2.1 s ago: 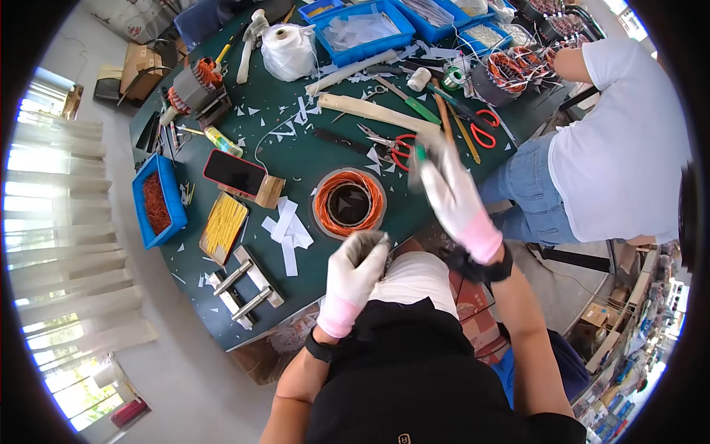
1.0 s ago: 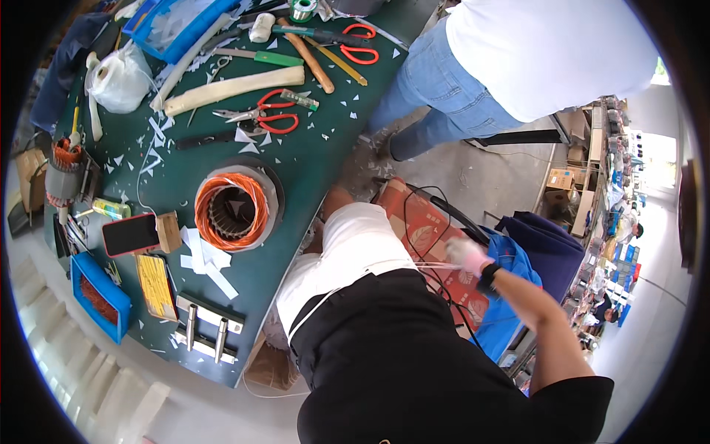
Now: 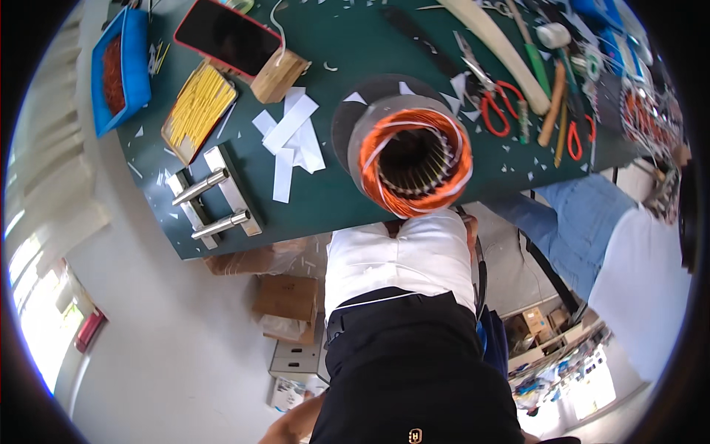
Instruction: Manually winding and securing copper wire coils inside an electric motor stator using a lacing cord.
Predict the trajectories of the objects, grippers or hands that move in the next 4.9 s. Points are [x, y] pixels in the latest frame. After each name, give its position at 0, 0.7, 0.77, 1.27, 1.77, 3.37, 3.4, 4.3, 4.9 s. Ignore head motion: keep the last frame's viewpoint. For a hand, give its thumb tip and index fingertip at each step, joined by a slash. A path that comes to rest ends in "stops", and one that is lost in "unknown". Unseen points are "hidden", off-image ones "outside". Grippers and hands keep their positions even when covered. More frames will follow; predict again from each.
motor stator with copper windings: [410, 158] [410, 158] [410, 158] [410, 158] [410, 158] [390, 172] [384, 176] [379, 184] [381, 178]
white lacing cord: [375, 300] [402, 216] [404, 220] [359, 300] [444, 222] [419, 151] [417, 153] [398, 228] [462, 194]
left hand: [344, 377]/[330, 371] [279, 362]/[263, 347] [303, 336]/[288, 318] [292, 329]/[280, 334] [221, 312]/[200, 279] [367, 192]/[367, 190] [362, 197]/[362, 194] [379, 197]/[368, 160] [397, 190]/[423, 187]
right hand: [460, 370]/[462, 369] [526, 187]/[516, 188] [509, 193]/[499, 193] [521, 257]/[516, 243] [648, 208]/[624, 167] [426, 90]/[419, 87] [427, 97]/[420, 94] [412, 205]/[419, 201] [520, 251]/[521, 250]

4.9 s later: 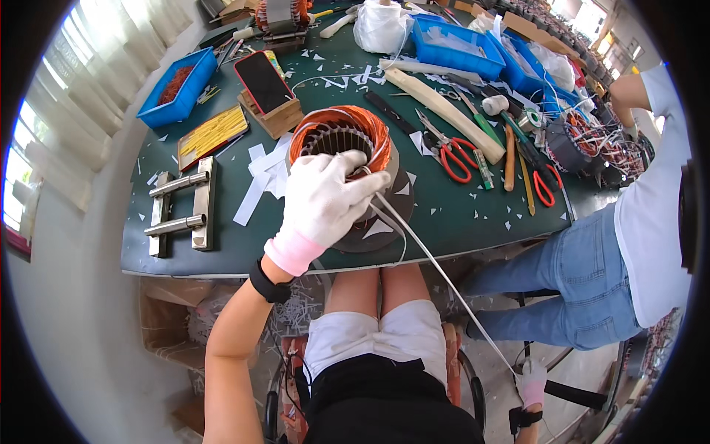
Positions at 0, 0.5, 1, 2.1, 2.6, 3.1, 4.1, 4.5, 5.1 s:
white lacing cord: [442, 275] [412, 228] [378, 240] [377, 217] [363, 190] [387, 206] [359, 227] [378, 197] [362, 205]
left hand: [360, 196]/[384, 178] [361, 269]/[375, 256] [399, 319]/[406, 317] [357, 279]/[363, 285] [377, 221]/[369, 158] [396, 263]/[395, 242] [339, 203]/[355, 182] [356, 198]/[372, 177] [343, 200]/[355, 188]
right hand: [523, 363]/[524, 364] [460, 294]/[453, 302] [450, 255]/[448, 242] [393, 262]/[371, 267] [384, 222]/[376, 201] [400, 255]/[400, 246] [379, 251]/[370, 242] [376, 219]/[385, 212] [381, 204]/[374, 230]

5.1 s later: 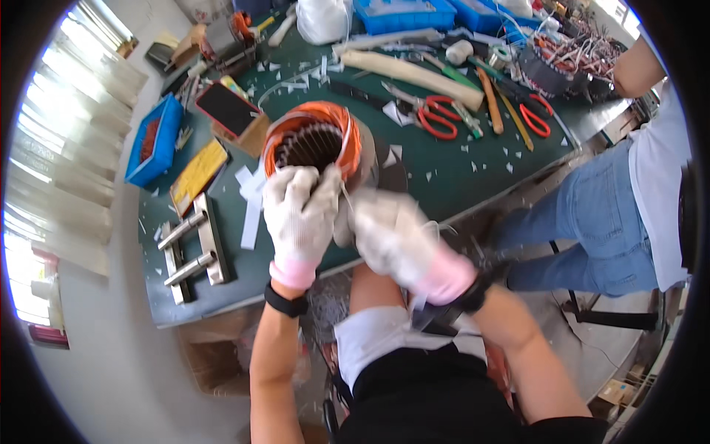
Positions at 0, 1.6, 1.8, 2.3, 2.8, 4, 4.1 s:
white lacing cord: [347, 198] [400, 209] [433, 237] [395, 207] [410, 216] [394, 207] [403, 216]
left hand: [332, 198]/[339, 183] [340, 191]/[328, 137] [344, 189]/[331, 151] [337, 185]/[322, 164] [349, 190]/[334, 181] [341, 192]/[332, 186] [345, 194]/[335, 189]
right hand: [365, 191]/[367, 218] [456, 275]/[445, 263] [557, 340]/[555, 334] [487, 274]/[485, 289] [535, 376]/[530, 380] [407, 161]/[419, 165] [406, 163]/[419, 168]

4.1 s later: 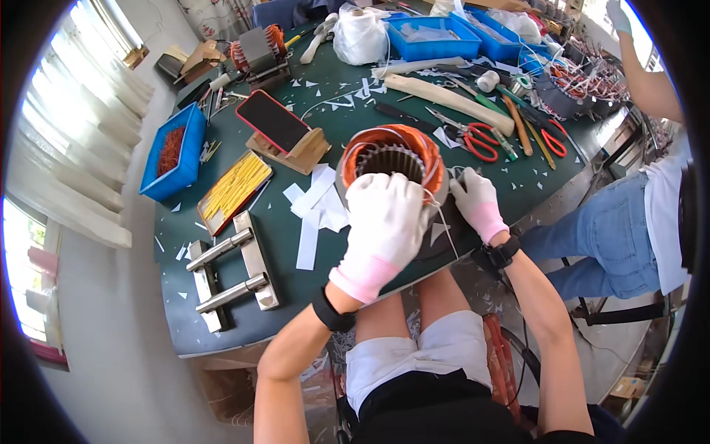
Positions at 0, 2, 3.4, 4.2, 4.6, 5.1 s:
motor stator with copper windings: [393, 169] [358, 184] [352, 187] [353, 187] [357, 182] [358, 183]
white lacing cord: [447, 231] [444, 210] [381, 240] [422, 193] [355, 240] [385, 222]
left hand: [420, 208]/[415, 202] [371, 215]/[364, 203] [364, 217]/[363, 203] [356, 214]/[357, 202] [368, 212]/[364, 198] [371, 214]/[369, 200]
right hand: [451, 181]/[461, 185] [451, 165]/[449, 153] [543, 298]/[544, 288] [500, 213]/[494, 195] [572, 308]/[574, 310] [407, 271]/[408, 283]

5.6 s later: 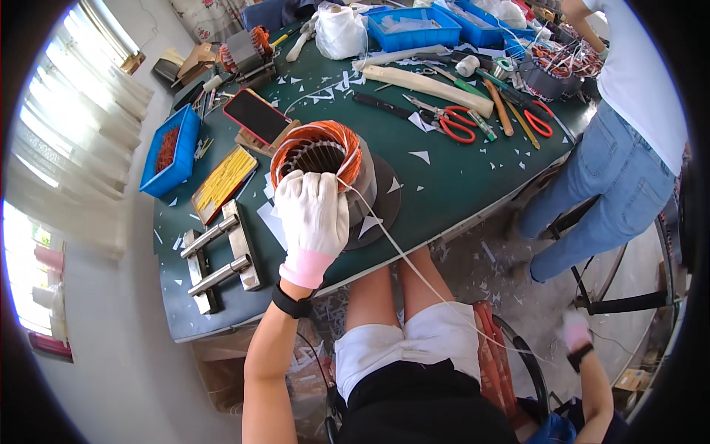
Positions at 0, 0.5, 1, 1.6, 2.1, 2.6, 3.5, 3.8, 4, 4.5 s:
motor stator with copper windings: [323, 169] [322, 170] [327, 164] [326, 160] [338, 163] [329, 167] [333, 163] stops
white lacing cord: [399, 251] [357, 222] [396, 197] [383, 174] [358, 204] [391, 214] [371, 190] [348, 173] [366, 188] [366, 184]
left hand: [334, 197]/[335, 180] [341, 201]/[337, 187] [346, 198]/[339, 181] [349, 194]/[341, 173] [343, 177]/[324, 140] [349, 192]/[341, 186] [347, 192]/[340, 158] [347, 193]/[341, 170] [351, 195]/[345, 175] [352, 188]/[343, 172]
right hand: [557, 329]/[563, 319] [375, 267]/[369, 277] [373, 125]/[365, 145] [361, 198]/[353, 170] [359, 181]/[338, 149] [540, 277]/[538, 271] [383, 203]/[377, 206] [366, 190]/[356, 208] [388, 154]/[378, 176] [396, 204]/[380, 176]

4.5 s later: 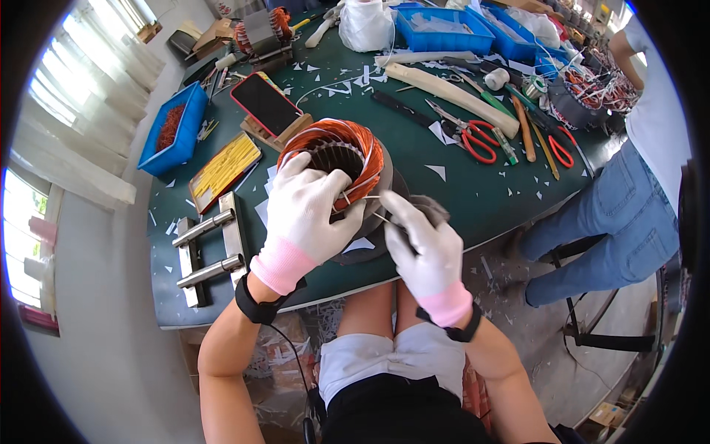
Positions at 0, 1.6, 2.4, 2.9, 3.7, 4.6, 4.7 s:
motor stator with copper windings: [335, 170] [335, 171] [334, 176] [342, 169] [339, 174] [351, 171] [344, 172]
white lacing cord: [372, 200] [437, 213] [409, 237] [365, 202] [391, 232] [375, 155] [376, 199]
left hand: [355, 202]/[348, 183] [355, 203]/[351, 191] [344, 205]/[347, 188] [345, 196]/[345, 156] [347, 201]/[344, 184] [356, 190]/[342, 140] [355, 194]/[341, 146]
right hand: [401, 224]/[388, 194] [542, 344]/[542, 341] [530, 343]/[532, 353] [377, 225]/[376, 224] [457, 186]/[452, 160] [391, 206]/[378, 170] [412, 232]/[398, 209]

